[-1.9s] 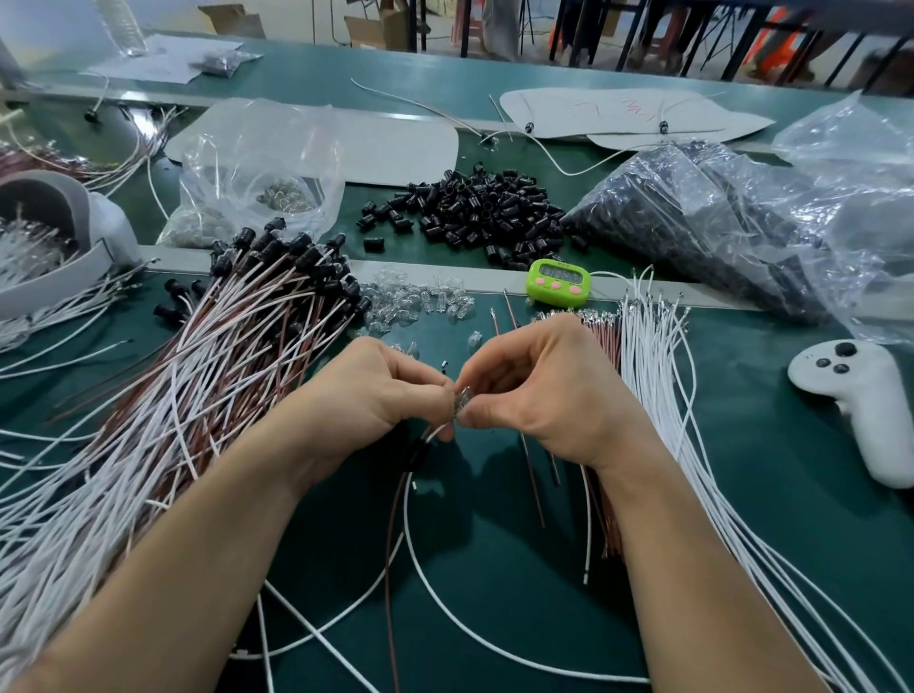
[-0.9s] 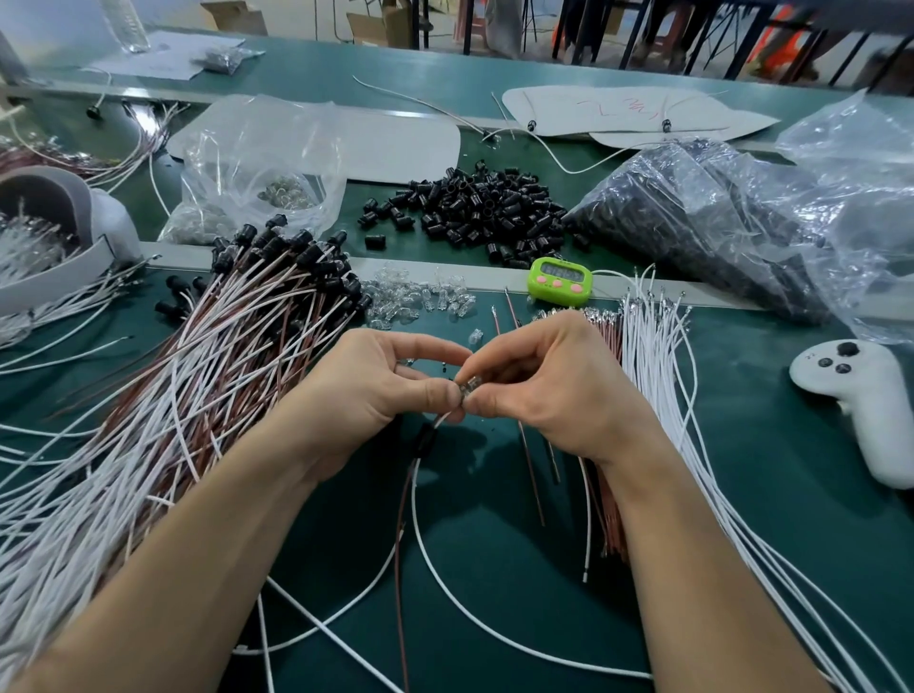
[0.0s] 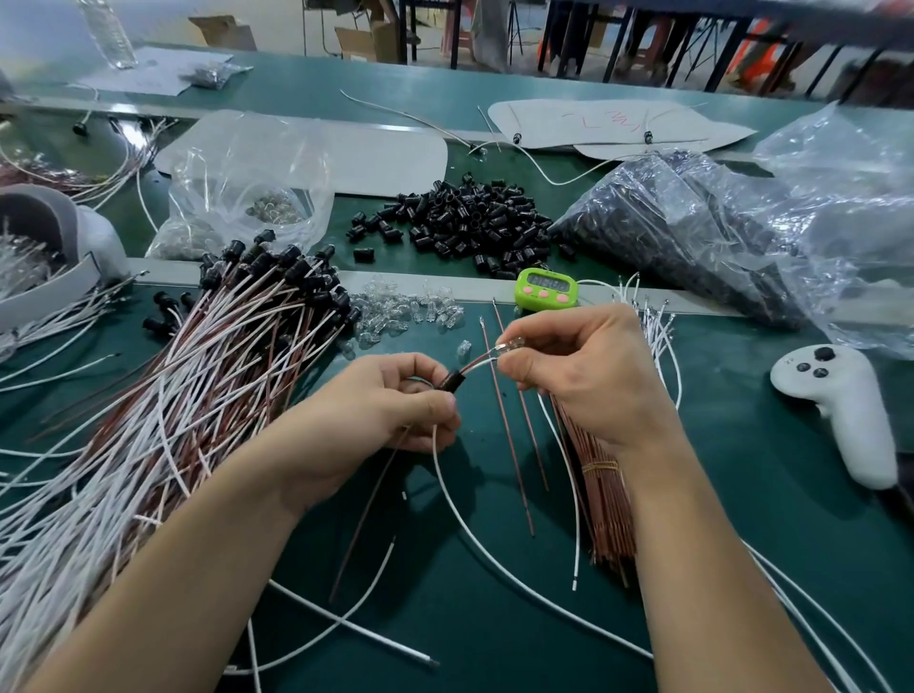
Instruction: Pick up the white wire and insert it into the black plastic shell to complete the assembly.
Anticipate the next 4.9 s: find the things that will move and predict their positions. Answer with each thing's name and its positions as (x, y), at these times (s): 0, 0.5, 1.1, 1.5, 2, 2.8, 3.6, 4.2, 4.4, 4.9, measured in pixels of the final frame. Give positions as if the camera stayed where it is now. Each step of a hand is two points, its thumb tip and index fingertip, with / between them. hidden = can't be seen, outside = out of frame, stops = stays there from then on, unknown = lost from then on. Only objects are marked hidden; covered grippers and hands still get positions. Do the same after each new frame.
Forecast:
black shell with red and white wires: (451, 381) (457, 364) (472, 368) (474, 371) (466, 371) (464, 372) (457, 361) (444, 338) (420, 332) (312, 244)
left hand: (453, 405)/(451, 391) (452, 377)/(466, 379) (462, 374)/(476, 372) (463, 380)/(469, 377) (458, 386)/(457, 376) (456, 384)/(475, 374) (451, 373)/(465, 349) (430, 337)/(440, 368) (398, 338)/(423, 351) (332, 284)/(339, 262)
right hand: (496, 362)/(498, 344) (481, 361)/(483, 344) (487, 369)/(488, 358) (487, 372)/(484, 350) (485, 368)/(466, 352) (472, 371)/(440, 353) (471, 350)/(441, 342) (468, 328)/(430, 344) (408, 383)/(406, 348) (360, 405)/(344, 429)

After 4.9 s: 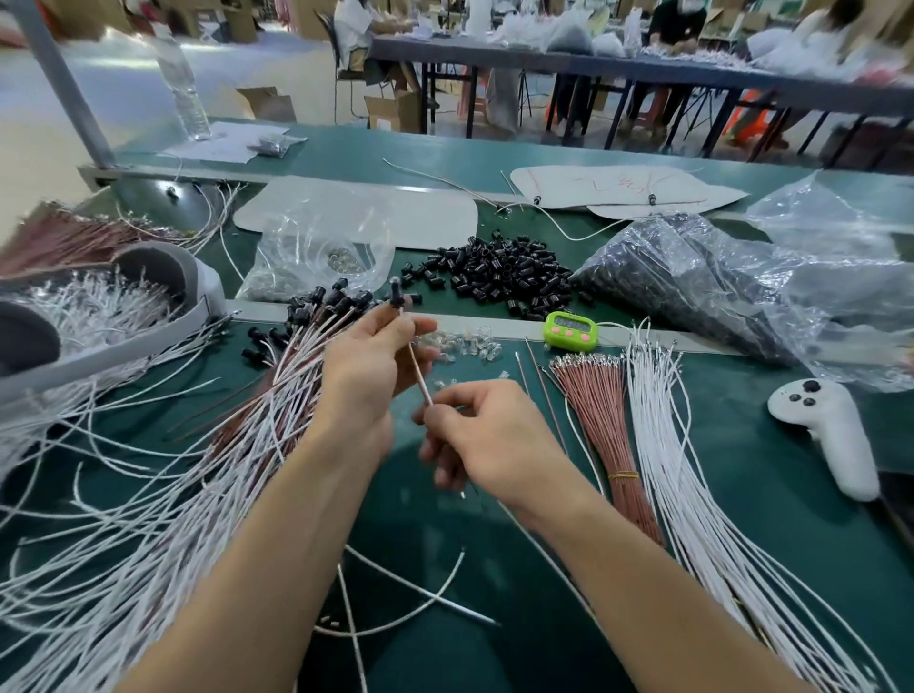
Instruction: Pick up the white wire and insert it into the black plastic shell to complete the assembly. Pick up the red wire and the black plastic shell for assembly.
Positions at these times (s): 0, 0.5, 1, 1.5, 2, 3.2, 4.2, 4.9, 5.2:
black shell with red and white wires: (397, 293) (286, 217) (311, 294) hidden hidden hidden hidden hidden hidden
black plastic shell: hidden hidden hidden hidden (521, 306) (458, 371) (477, 383) (488, 384) (488, 394)
red wire: (527, 389) (527, 389) (527, 389) (527, 389) (562, 342) (584, 343) stops
left hand: (406, 323)/(413, 307) (300, 245)/(311, 255) (300, 310)/(288, 325) (480, 325)/(493, 299) (515, 308)/(516, 298) (471, 388)/(476, 362) (487, 394)/(495, 364) (495, 401)/(500, 352) (497, 410)/(509, 369)
right hand: (430, 419)/(419, 436) (317, 423)/(315, 462) (454, 393)/(457, 412) (544, 412)/(554, 399) (547, 363)/(547, 388) (537, 366)/(543, 353) (508, 370)/(510, 375) (498, 372)/(507, 393) (493, 371)/(504, 399)

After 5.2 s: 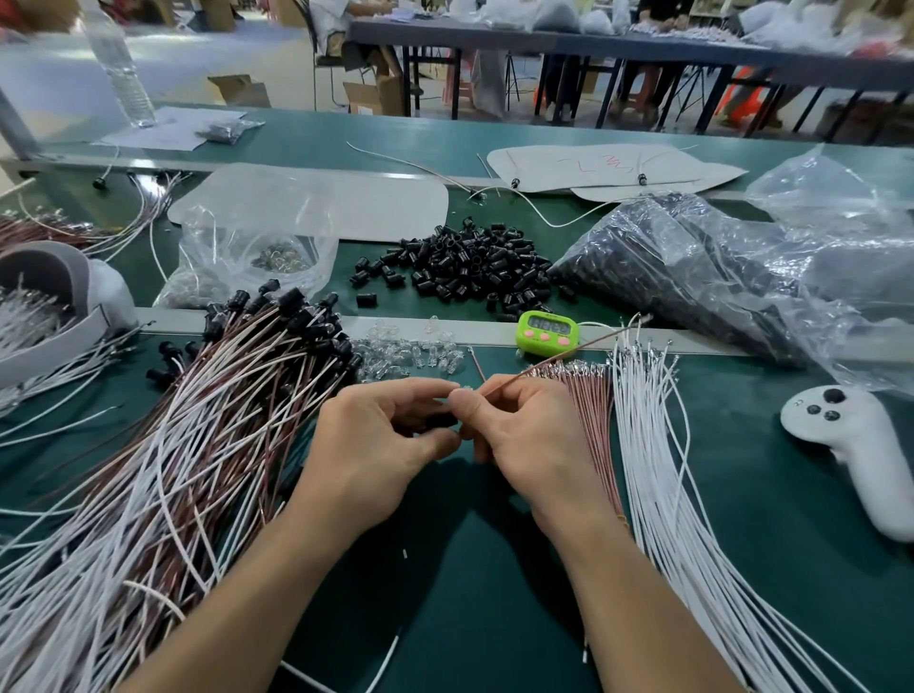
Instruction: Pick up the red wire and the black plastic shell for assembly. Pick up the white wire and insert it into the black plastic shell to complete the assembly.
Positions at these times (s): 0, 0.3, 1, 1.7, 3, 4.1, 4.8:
black plastic shell: (440, 420) (433, 411) (468, 394) (455, 405) (453, 411) stops
red wire: (543, 363) (541, 371) (510, 373) (484, 382) (466, 397) (475, 399) (474, 396)
left hand: (453, 439)/(465, 390) (445, 423)/(456, 391) (421, 423)/(457, 389) (451, 421)/(457, 393) (451, 426)/(468, 398) (461, 428)/(471, 412) (460, 426)/(468, 414)
right hand: (448, 391)/(461, 425) (487, 375)/(491, 389) (485, 383)/(481, 388) (466, 384)/(466, 397) (490, 382)/(483, 369) (638, 455)/(637, 458) (631, 464)/(672, 479)

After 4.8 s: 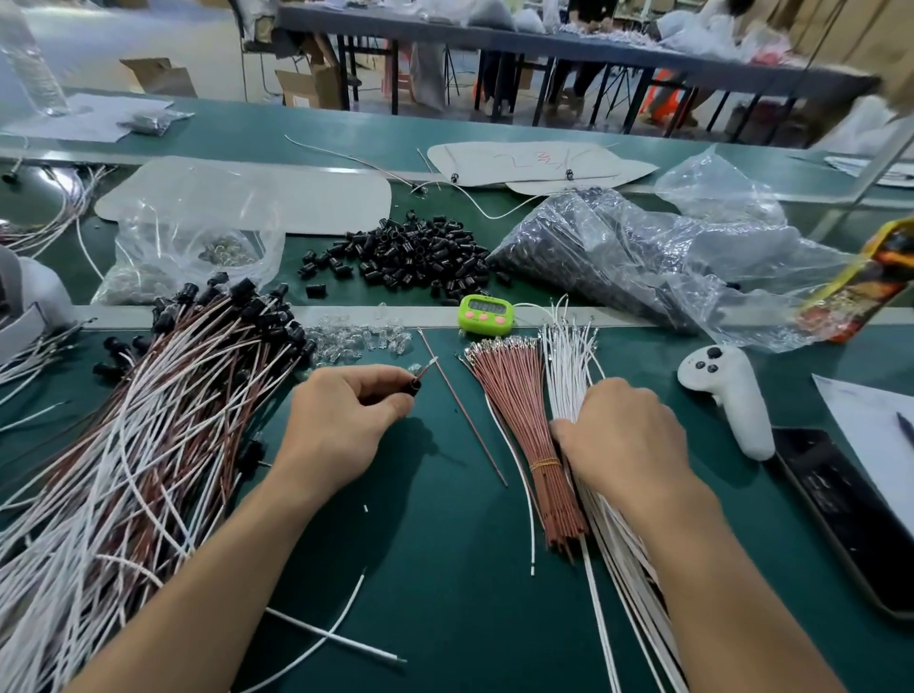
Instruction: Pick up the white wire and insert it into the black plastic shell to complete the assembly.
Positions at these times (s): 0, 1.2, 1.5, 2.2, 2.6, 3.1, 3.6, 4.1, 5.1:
black plastic shell: (411, 387) (406, 376) (396, 371) (390, 369) (396, 377) (402, 378) (407, 376) (374, 349) (297, 317)
red wire: (424, 370) hidden hidden hidden hidden hidden hidden hidden (333, 404)
white wire: (583, 417) (458, 329) (444, 320) (500, 312) (548, 293) (568, 325) (578, 370) (431, 260) (391, 347)
left hand: (414, 399)/(419, 386) (404, 393)/(421, 382) (394, 382)/(406, 375) (388, 384)/(399, 372) (391, 392)/(401, 377) (406, 392)/(410, 367) (408, 390)/(416, 376) (372, 359)/(380, 352) (298, 324)/(308, 310)
right hand: (561, 420)/(591, 428) (484, 291)/(485, 284) (438, 315)/(436, 305) (431, 348)/(427, 348) (481, 310)/(474, 314) (456, 326)/(453, 339) (428, 355)/(425, 371) (372, 390)/(384, 400) (479, 378)/(507, 389)

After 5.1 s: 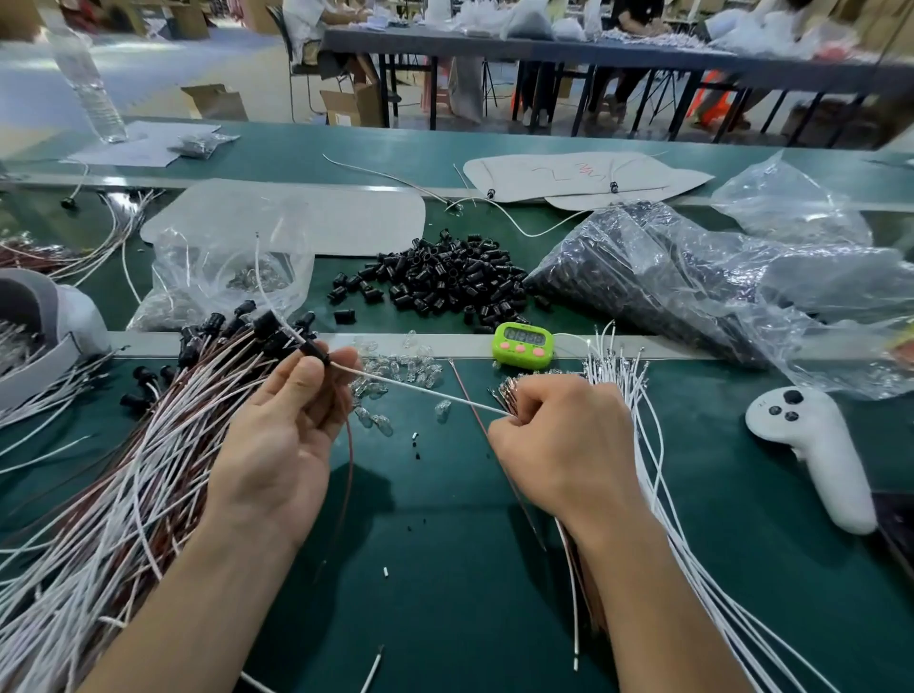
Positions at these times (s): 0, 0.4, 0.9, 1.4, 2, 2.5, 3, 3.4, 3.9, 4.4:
black plastic shell: (314, 354) (262, 339) (401, 385) (370, 369) (413, 396) (400, 412) (400, 409) (409, 415) stops
red wire: (350, 450) (322, 449) (395, 455) (393, 454) (415, 490) (417, 495) (417, 504) (409, 512) (394, 528) (393, 528)
white wire: (414, 387) (426, 376) (416, 420) (429, 436) (504, 394) (511, 412) (529, 449) (531, 455) (528, 456) (443, 507)
left hand: (315, 362)/(325, 347) (264, 345)/(268, 336) (400, 395)/(409, 383) (372, 377)/(381, 365) (407, 405)/(413, 381) (386, 385)/(377, 380) (367, 384)/(371, 380) (390, 390)/(398, 383) (399, 402)/(403, 388) (400, 404)/(410, 400)
right hand: (512, 422)/(543, 437) (581, 416)/(601, 437) (404, 429)/(416, 349) (439, 440)/(423, 435) (414, 420)/(412, 447) (410, 426)/(405, 424) (409, 425)/(401, 442) (398, 434)/(388, 444) (392, 443)/(387, 427) (401, 434)/(390, 434)

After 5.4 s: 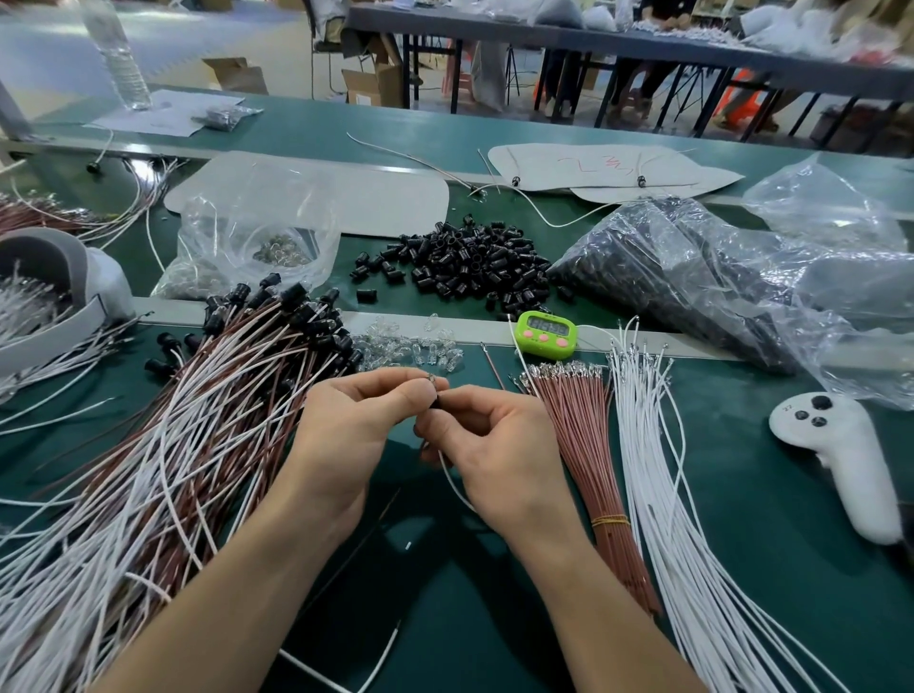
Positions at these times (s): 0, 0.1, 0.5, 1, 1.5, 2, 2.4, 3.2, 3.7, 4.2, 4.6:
black plastic shell: (433, 403) (425, 410) (413, 421) (418, 438) (426, 456) hidden hidden hidden hidden hidden hidden
red wire: (383, 514) (392, 505) (383, 506) (383, 508) (370, 535) hidden hidden hidden hidden hidden hidden
white wire: (468, 504) (482, 511) (480, 522) (481, 537) (482, 563) (478, 578) (480, 580) (478, 592) (480, 597) (481, 599) (487, 601)
small clear plastic insert: (464, 391) (464, 391) (464, 391) (476, 385) (465, 396) (463, 398) (458, 409) (460, 422) stops
left hand: (434, 391)/(437, 383) (429, 387)/(434, 379) (417, 387)/(421, 392) (430, 406)/(430, 405) (445, 423)/(456, 428) (448, 424)/(459, 426) (447, 423)/(456, 425) (457, 424)/(468, 419) (457, 432)/(476, 407) (459, 433)/(481, 412) (461, 429)/(478, 429)
right hand: (417, 414)/(415, 411) (431, 404)/(434, 400) (475, 406)/(476, 366) (478, 385)/(480, 393) (465, 391)/(468, 386) (465, 383)/(462, 389) (460, 387)/(464, 412) (456, 402)/(468, 432) (466, 400)/(460, 426) (469, 404)/(466, 433) (473, 397)/(471, 431)

